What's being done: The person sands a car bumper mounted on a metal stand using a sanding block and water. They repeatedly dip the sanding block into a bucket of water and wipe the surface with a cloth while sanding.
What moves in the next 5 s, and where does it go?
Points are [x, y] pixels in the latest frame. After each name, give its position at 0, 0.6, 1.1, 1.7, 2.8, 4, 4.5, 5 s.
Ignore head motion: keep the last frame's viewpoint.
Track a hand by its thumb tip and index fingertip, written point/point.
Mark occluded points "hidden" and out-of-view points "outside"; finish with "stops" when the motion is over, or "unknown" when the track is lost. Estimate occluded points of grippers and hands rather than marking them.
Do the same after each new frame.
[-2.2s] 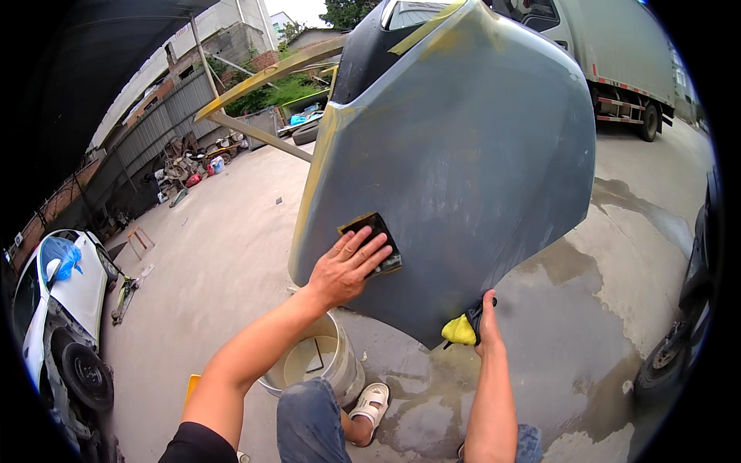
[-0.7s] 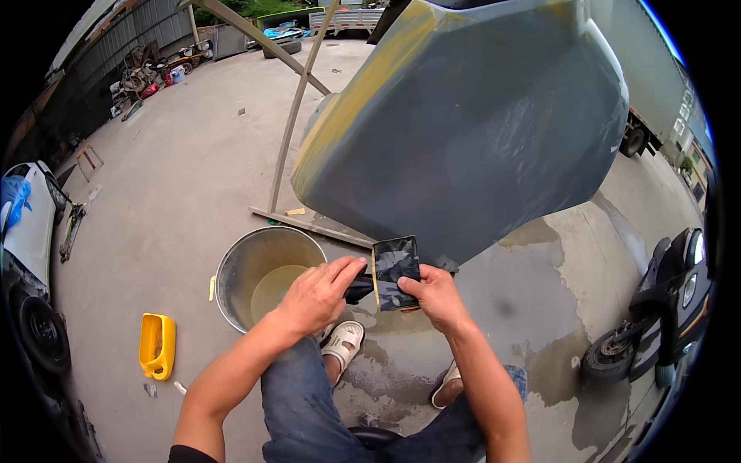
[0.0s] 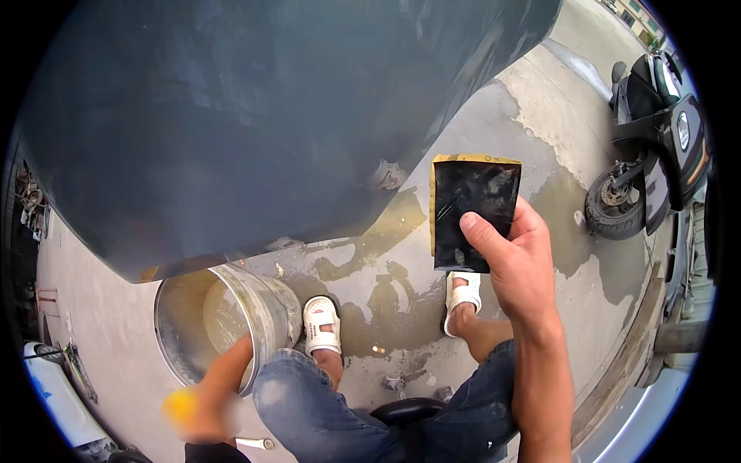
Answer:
black and yellow sandpaper sheet: [474, 213] [546, 293] [488, 312] [479, 284] hidden hidden hidden hidden
dark grey and yellow cloth: hidden hidden [282, 347] [214, 334] [65, 102] [87, 96] stops
left hand: [276, 347]/[272, 332] [275, 350]/[267, 339] [301, 340]/[299, 340] [224, 340]/[237, 330] [49, 114]/[93, 22] [78, 80]/[102, 67] [78, 77]/[100, 64] [80, 81]/[101, 71]
right hand: [468, 217]/[463, 200] [558, 280]/[572, 263] [517, 295]/[525, 273] [553, 259]/[484, 250] unknown

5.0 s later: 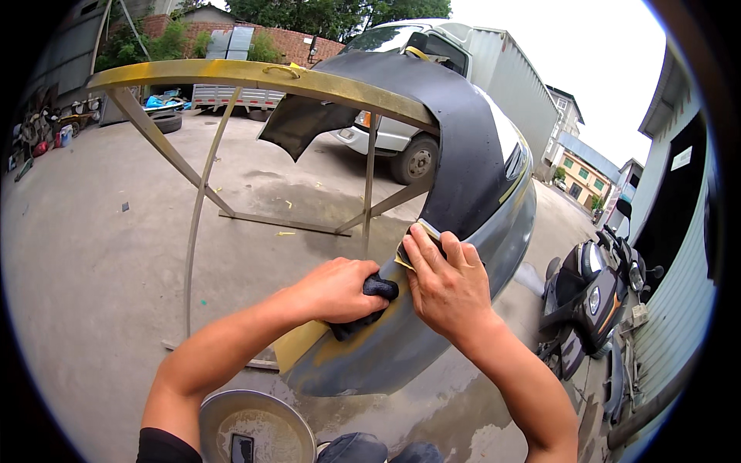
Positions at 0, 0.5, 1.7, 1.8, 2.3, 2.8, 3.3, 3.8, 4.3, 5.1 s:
black and yellow sandpaper sheet: [417, 248] [428, 247] [422, 234] [430, 236] [420, 235] [421, 246] [414, 244] [411, 240] [434, 259] [440, 248]
left hand: [384, 300]/[365, 287] [387, 299]/[371, 286] [385, 300]/[370, 285] [384, 300]/[369, 286] [384, 300]/[370, 285] [386, 299]/[368, 285] [386, 299]/[366, 285] [386, 299]/[368, 286] [385, 298]/[371, 285] [382, 294]/[373, 274]
right hand: [411, 271]/[413, 237] [431, 280]/[428, 245] [429, 256]/[425, 231] [434, 258]/[430, 235] [429, 260]/[425, 233] [425, 263]/[426, 235] [414, 267]/[417, 234] [414, 265]/[415, 235] [443, 275]/[436, 243] [447, 266]/[442, 240]

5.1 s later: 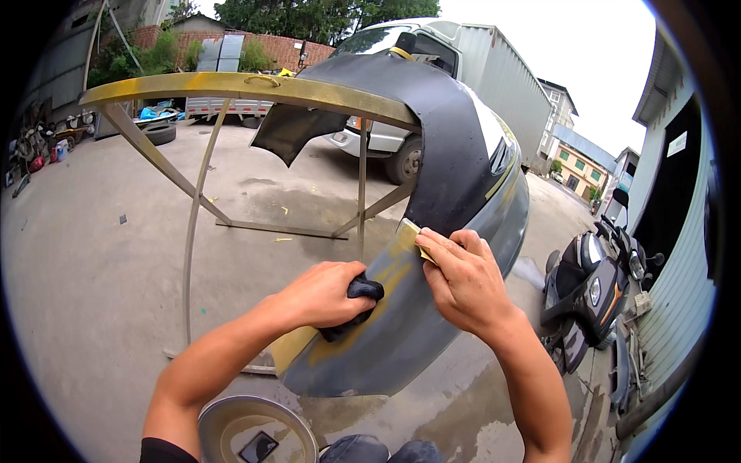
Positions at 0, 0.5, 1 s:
black and yellow sandpaper sheet: [425, 249] [491, 274] [437, 317]
dark grey and yellow cloth: [355, 302] [454, 241] [366, 312]
left hand: [370, 296]/[362, 277] [434, 240]/[436, 224] [358, 300]/[393, 280]
right hand: [432, 266]/[426, 240] [489, 289]/[484, 262] [450, 290]/[432, 283]

